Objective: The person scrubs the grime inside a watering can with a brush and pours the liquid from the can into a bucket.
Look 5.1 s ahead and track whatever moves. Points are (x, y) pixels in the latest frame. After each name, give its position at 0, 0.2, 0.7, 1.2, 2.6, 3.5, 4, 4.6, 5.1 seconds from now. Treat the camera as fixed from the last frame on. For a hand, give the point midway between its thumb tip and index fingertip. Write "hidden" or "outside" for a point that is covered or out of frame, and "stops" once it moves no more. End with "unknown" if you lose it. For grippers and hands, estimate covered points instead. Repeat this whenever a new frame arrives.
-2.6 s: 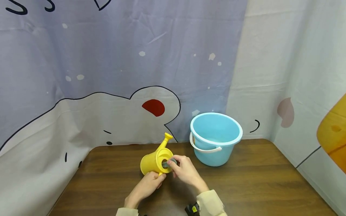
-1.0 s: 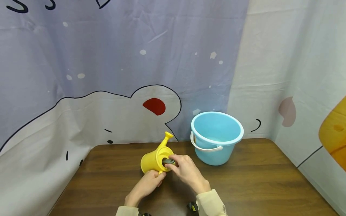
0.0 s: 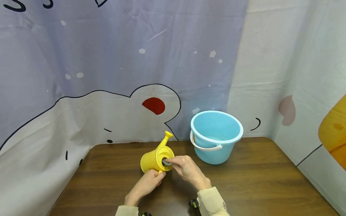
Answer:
right hand: (168, 161) (167, 161) (169, 161) (168, 163) (169, 162) (167, 163) (169, 165) (171, 164) (175, 160)

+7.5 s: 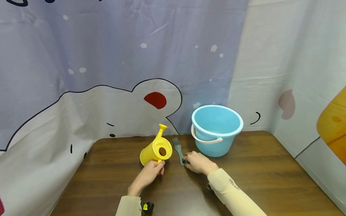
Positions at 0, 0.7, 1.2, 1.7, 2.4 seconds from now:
left hand: (163, 166) (163, 166) (163, 166) (163, 165) (160, 159)
right hand: (184, 161) (193, 142) (213, 125) (230, 114) (235, 114)

